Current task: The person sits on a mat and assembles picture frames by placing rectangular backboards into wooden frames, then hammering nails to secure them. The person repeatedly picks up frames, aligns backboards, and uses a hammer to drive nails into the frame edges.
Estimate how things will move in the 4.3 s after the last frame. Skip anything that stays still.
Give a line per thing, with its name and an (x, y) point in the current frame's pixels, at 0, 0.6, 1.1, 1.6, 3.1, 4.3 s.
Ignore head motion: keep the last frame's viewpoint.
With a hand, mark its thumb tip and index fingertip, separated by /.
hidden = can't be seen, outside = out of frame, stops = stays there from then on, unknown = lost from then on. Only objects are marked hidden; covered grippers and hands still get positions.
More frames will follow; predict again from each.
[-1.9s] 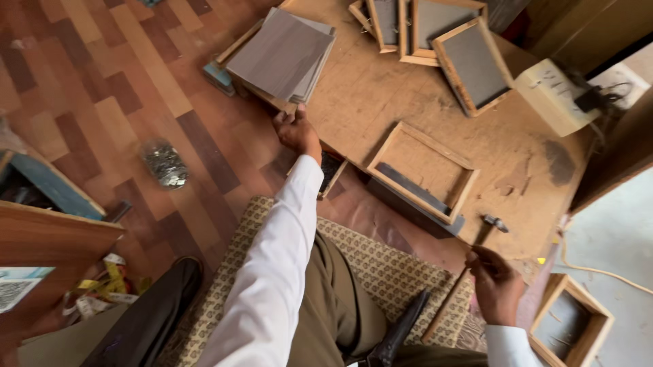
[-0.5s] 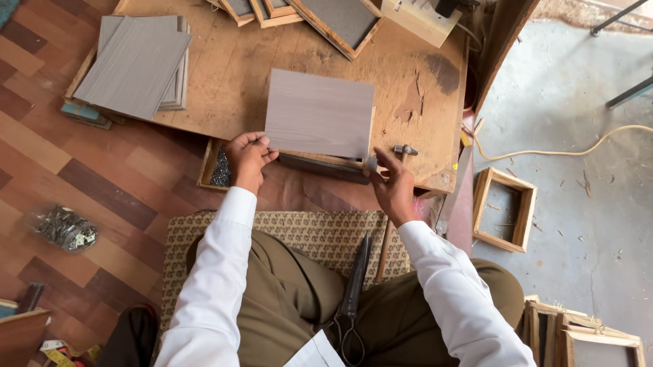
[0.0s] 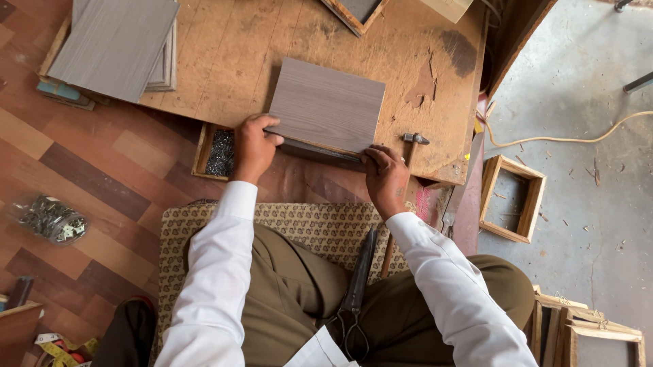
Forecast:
grey wood-grain backboard: (326, 105) (327, 105) (333, 90) (328, 161) (326, 104) (331, 103)
left hand: (280, 137)/(277, 121) (277, 132)/(273, 116) (279, 110)/(265, 88) (298, 114)/(283, 82) (277, 135)/(272, 119) (279, 132)/(277, 119)
right hand: (367, 156)/(368, 149) (367, 155)/(370, 147) (369, 153)/(374, 146) (374, 150)/(379, 130) (366, 152)/(367, 146) (370, 150)/(372, 144)

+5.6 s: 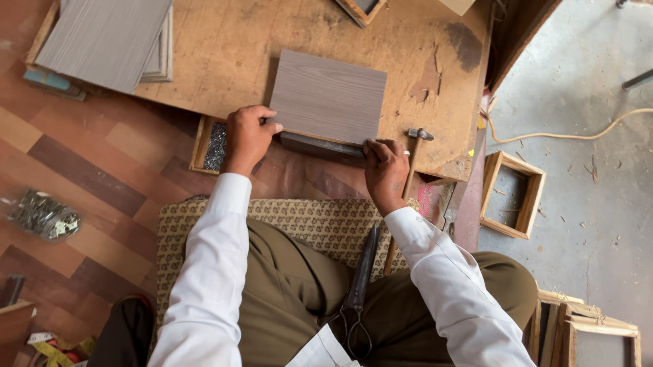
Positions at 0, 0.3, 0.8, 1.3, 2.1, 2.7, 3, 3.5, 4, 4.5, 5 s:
grey wood-grain backboard: (329, 98) (330, 83) (321, 163) (326, 95) (328, 97) (329, 97) (328, 95) stops
left hand: (280, 126)/(273, 111) (274, 105)/(261, 89) (299, 105)/(289, 88) (292, 128)/(276, 93) (286, 132)/(281, 112) (284, 131)/(283, 112) (251, 129)/(247, 128) (228, 158)/(236, 155) (227, 132)/(233, 129) (278, 123)/(285, 120) (356, 132)/(357, 131)
right hand: (368, 146)/(370, 141) (367, 144)/(373, 139) (370, 140)/(375, 121) (372, 142)/(376, 128) (375, 145)/(376, 137) (376, 146)/(375, 139) (369, 150)/(373, 138) (357, 166)/(373, 135) stops

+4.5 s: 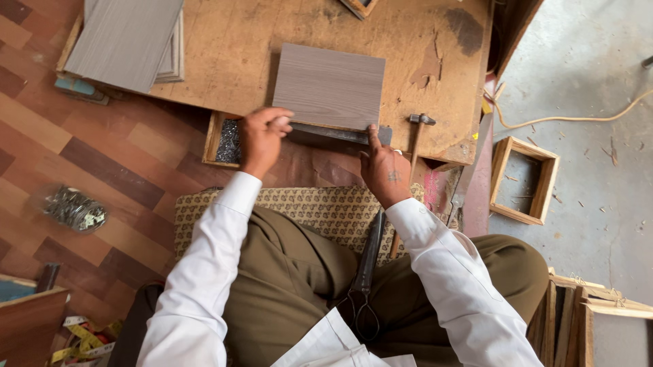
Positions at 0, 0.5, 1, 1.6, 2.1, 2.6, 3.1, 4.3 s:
wooden-handled hammer: (409, 182) (409, 182) (404, 192) (384, 196) (395, 196) (393, 179) (406, 172) (385, 180)
left hand: (284, 116)/(290, 113) (360, 122)/(360, 121) (363, 123)/(363, 125) (365, 127)/(366, 128) (365, 126)/(366, 128) (363, 127)/(368, 126) (365, 126)/(366, 126) (359, 123)/(363, 119)
right hand: (361, 155)/(373, 124) (363, 153)/(372, 124) (398, 199)/(407, 187) (379, 202)/(389, 187) (393, 223)/(384, 221) (400, 214)/(408, 201) (410, 212)/(418, 199) (398, 212)/(402, 206)

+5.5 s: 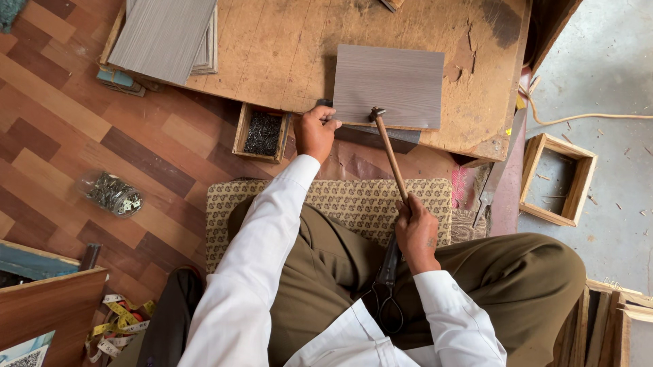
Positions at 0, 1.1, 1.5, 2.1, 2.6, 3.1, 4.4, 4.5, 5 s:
wooden-handled hammer: (395, 170) (387, 167) (388, 167) (388, 165) (389, 166) (391, 168) (393, 160) (393, 158) (385, 162)
left hand: (338, 121)/(334, 111) (266, 141)/(270, 136) (267, 130)/(267, 130) (266, 120)/(268, 116) (258, 128)/(257, 127) (333, 109)/(336, 107) (353, 117)/(353, 115) (353, 117)/(351, 115) (338, 114)/(342, 107)

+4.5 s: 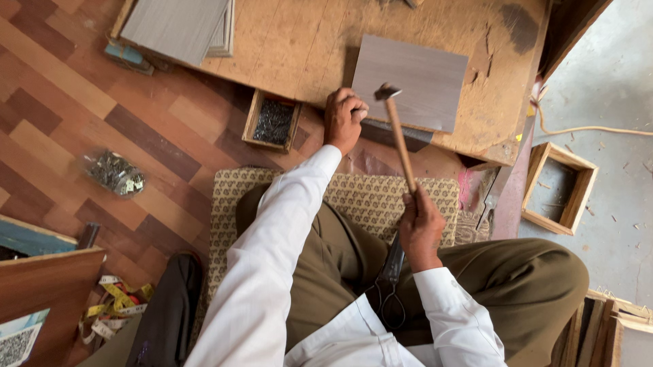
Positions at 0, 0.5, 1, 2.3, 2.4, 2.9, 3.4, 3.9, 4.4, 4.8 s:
grey wood-grain backboard: (409, 84) (410, 83) (409, 84) (378, 118) (386, 103) (394, 88) (387, 83) (380, 82) stops
rectangular wooden frame: (408, 87) (409, 86) hidden (378, 123) (385, 107) hidden hidden hidden hidden hidden
wooden-handled hammer: (403, 156) (394, 159) (405, 158) (464, 171) stops
left hand: (363, 112)/(362, 110) (348, 108)/(353, 101) (347, 105)/(353, 99) (310, 96)/(303, 87) (320, 95)/(309, 83) (339, 102)/(332, 100) (333, 101)/(329, 104) (310, 93)/(306, 101) (277, 133)/(280, 130) (288, 102)/(288, 105)
right hand: (406, 194)/(413, 185) (405, 192)/(410, 184) (409, 193)/(416, 182) (428, 157)/(422, 154) (466, 136)/(463, 128) (437, 133)/(440, 131) (431, 125)/(436, 120) (422, 122)/(430, 117) stops

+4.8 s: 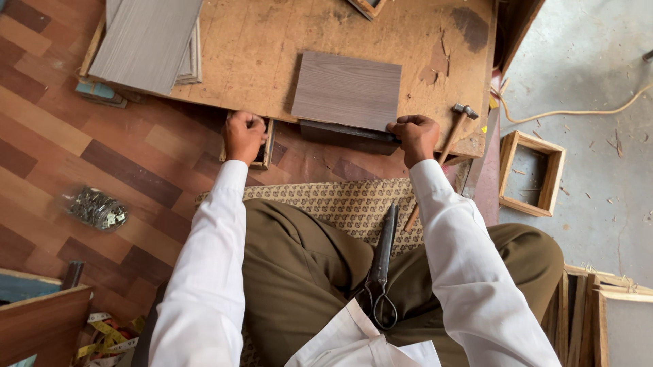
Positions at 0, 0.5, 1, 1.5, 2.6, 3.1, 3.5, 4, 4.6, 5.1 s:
grey wood-grain backboard: (346, 92) (345, 91) (345, 91) (346, 91) (348, 92) (348, 92) (348, 90) (350, 89) (369, 89) (369, 89)
wooden-handled hammer: (439, 166) (439, 166) (440, 165) (421, 173) (406, 173) (413, 168) (403, 175) (372, 165) stops
left hand: (263, 120)/(263, 123) (373, 122)/(376, 124) (372, 123)/(374, 124) (376, 127)/(378, 127) (368, 120)/(373, 116) (368, 117)/(374, 112) (362, 118)/(368, 108) (309, 123)/(309, 114) (301, 115)/(297, 110) (252, 147)/(252, 141)
right hand: (392, 124)/(398, 120) (390, 125)/(397, 123) (418, 184)/(429, 179) (411, 206)/(407, 212) (410, 211)/(417, 200) (416, 209)/(418, 198) (406, 209)/(409, 206) (379, 196)/(383, 188) stops

